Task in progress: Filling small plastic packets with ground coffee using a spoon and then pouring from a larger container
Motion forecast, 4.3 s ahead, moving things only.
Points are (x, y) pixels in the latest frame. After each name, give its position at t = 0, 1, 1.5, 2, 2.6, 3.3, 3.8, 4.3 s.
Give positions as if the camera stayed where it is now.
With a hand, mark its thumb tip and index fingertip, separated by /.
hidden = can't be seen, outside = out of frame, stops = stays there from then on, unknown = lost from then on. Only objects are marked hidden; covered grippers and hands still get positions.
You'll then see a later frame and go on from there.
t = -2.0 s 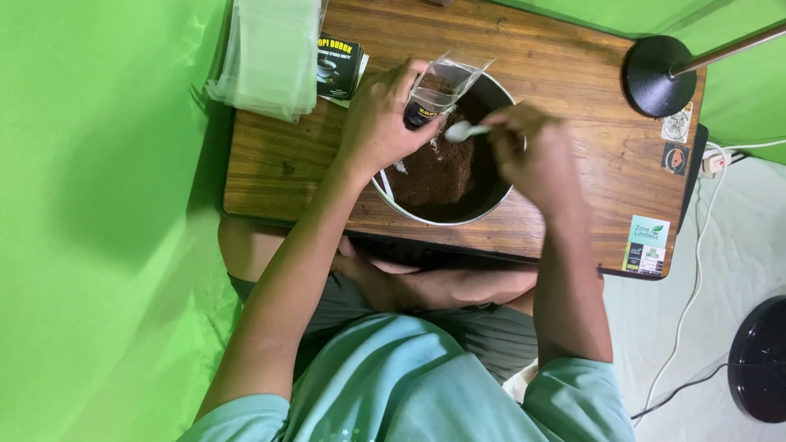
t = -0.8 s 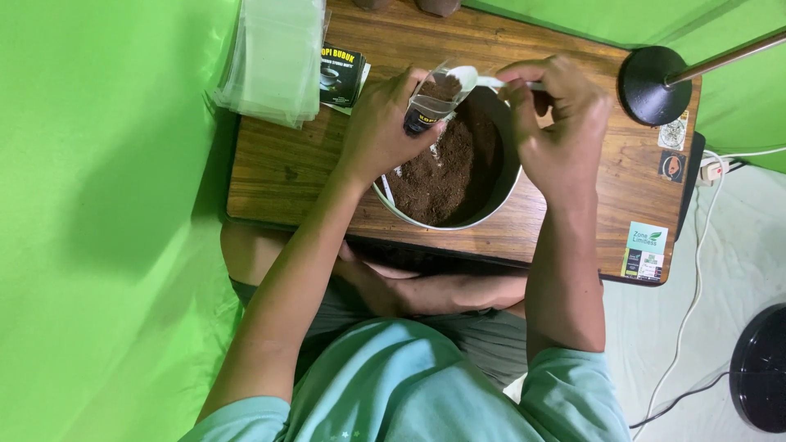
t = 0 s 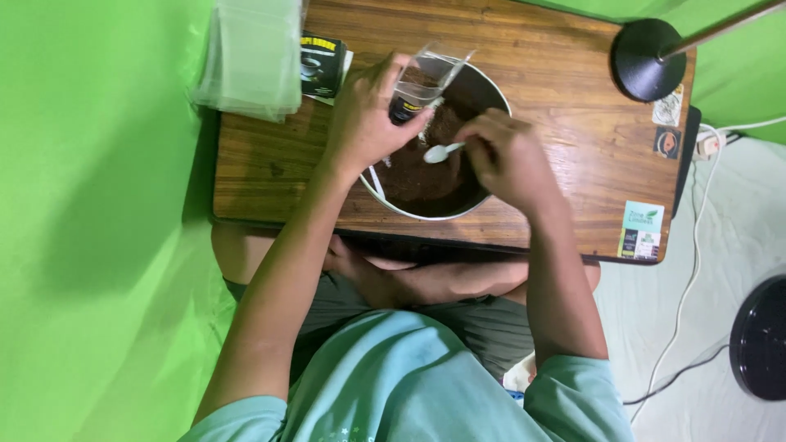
small white plastic spoon: (450, 149) (506, 56) (475, 61) (514, 80) (458, 143) (475, 60) stops
right hand: (474, 144)/(458, 139) (543, 54)/(526, 48) (515, 51)/(493, 50) (557, 77)/(533, 72) (482, 142)/(470, 140) (511, 54)/(487, 49) (517, 56)/(494, 46) (511, 50)/(493, 51)

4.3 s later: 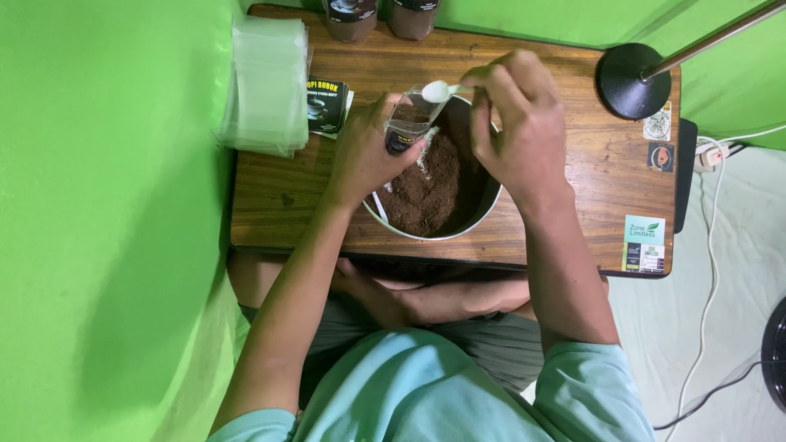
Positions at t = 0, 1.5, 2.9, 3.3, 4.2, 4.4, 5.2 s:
small white plastic spoon: (453, 90) (464, 90) (501, 79) (464, 85) (434, 178) (454, 158) (451, 91)
right hand: (486, 83)/(469, 85) (498, 86)/(479, 85) (535, 79)/(516, 71) (495, 83)/(476, 79) (449, 172)/(444, 173) (479, 149)/(460, 151) (487, 88)/(463, 82)

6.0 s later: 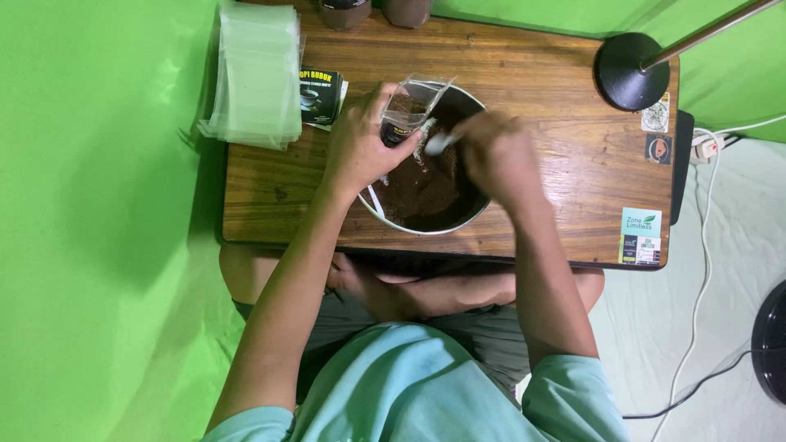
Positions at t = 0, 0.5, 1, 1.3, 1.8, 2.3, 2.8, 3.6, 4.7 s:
small white plastic spoon: (447, 140) (447, 154) (440, 158) (482, 105) (459, 78) (460, 130) (447, 163) (457, 75) (430, 150)
right hand: (478, 132)/(459, 132) (472, 147)/(454, 145) (468, 150)/(446, 150) (517, 96)/(492, 97) (496, 74)/(474, 71) (495, 130)/(468, 126) (473, 152)/(450, 156) (491, 66)/(472, 66) (450, 146)/(439, 142)

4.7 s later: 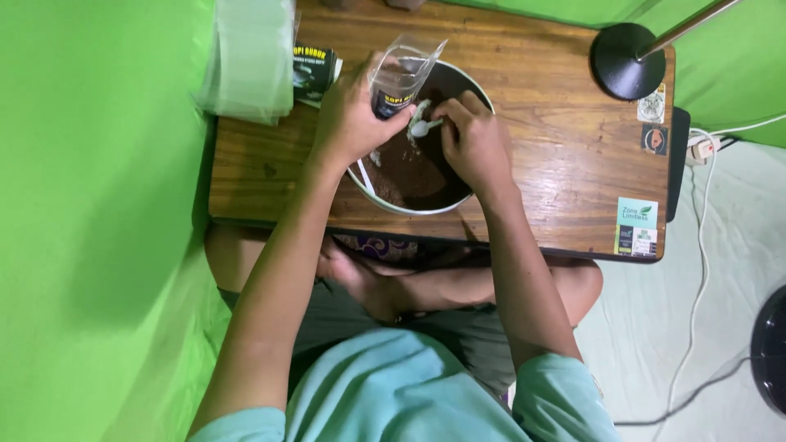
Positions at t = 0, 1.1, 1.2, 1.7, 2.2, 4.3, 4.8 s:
small white plastic spoon: (431, 125) (454, 108) (468, 83) (467, 37) (426, 143) (457, 116) (442, 54)
right hand: (453, 122)/(440, 117) (476, 101)/(459, 103) (489, 76)/(477, 80) (506, 32)/(480, 25) (453, 130)/(433, 133) (488, 102)/(463, 107) (482, 51)/(467, 48)

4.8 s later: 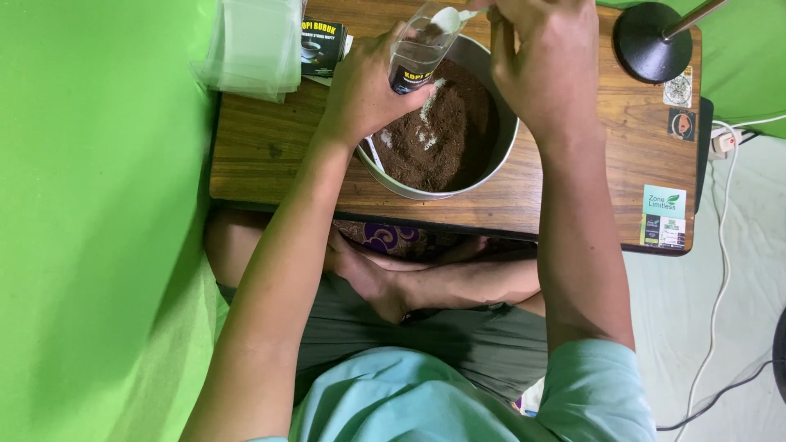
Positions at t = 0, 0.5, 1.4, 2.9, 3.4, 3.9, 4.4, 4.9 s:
small white plastic spoon: (463, 16) (468, 110) (480, 4) (446, 93) (446, 96) (444, 98) (446, 100) (447, 104)
left hand: (433, 85)/(421, 34) (430, 85)/(416, 16) (435, 85)/(426, 43) (437, 87)/(422, 18) (439, 83)/(424, 21) (430, 86)/(423, 22) (436, 86)/(427, 26) (441, 86)/(427, 38)
right hand: (507, 13)/(492, 7) (501, 85)/(478, 89) outside (470, 85)/(451, 58) (471, 83)/(458, 70) (465, 88)/(459, 69) (461, 95)/(461, 87) (464, 101)/(462, 90)

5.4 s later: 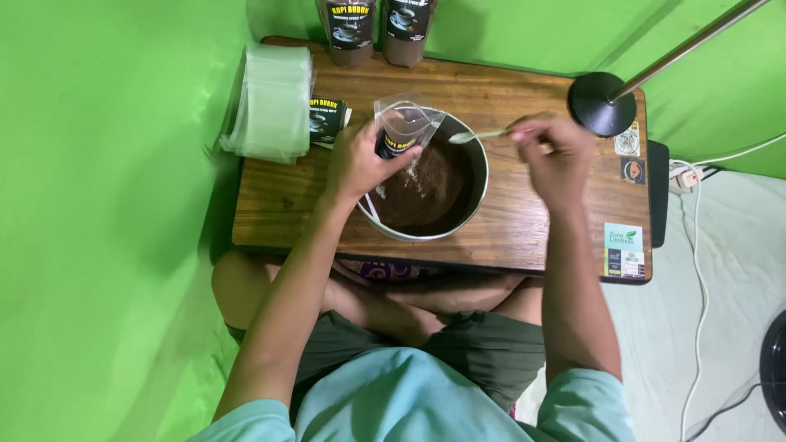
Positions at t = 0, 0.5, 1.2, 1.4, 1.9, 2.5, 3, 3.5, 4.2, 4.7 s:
clear coffee pouch with black label: (402, 133) (408, 143) (408, 148) (411, 147) (409, 147) (409, 153) (410, 160) stops
small white plastic spoon: (483, 134) (465, 133) (436, 130) (427, 130) (413, 123) (412, 132) (410, 139) (411, 145) (419, 145) (426, 145)
left hand: (424, 150)/(405, 120) (421, 167)/(402, 117) (420, 167)/(402, 126) (420, 167)/(398, 120) (419, 168)/(400, 124) (426, 172)/(407, 129) (422, 169)/(407, 136) stops
right hand: (510, 129)/(513, 128) (414, 110)/(411, 114) (417, 131)/(426, 131) (446, 103)/(437, 106) (437, 97)/(436, 109) (452, 121)/(448, 126) (431, 110)/(420, 118) (458, 130)/(480, 147) (454, 122)/(447, 125) (457, 130)/(427, 120)

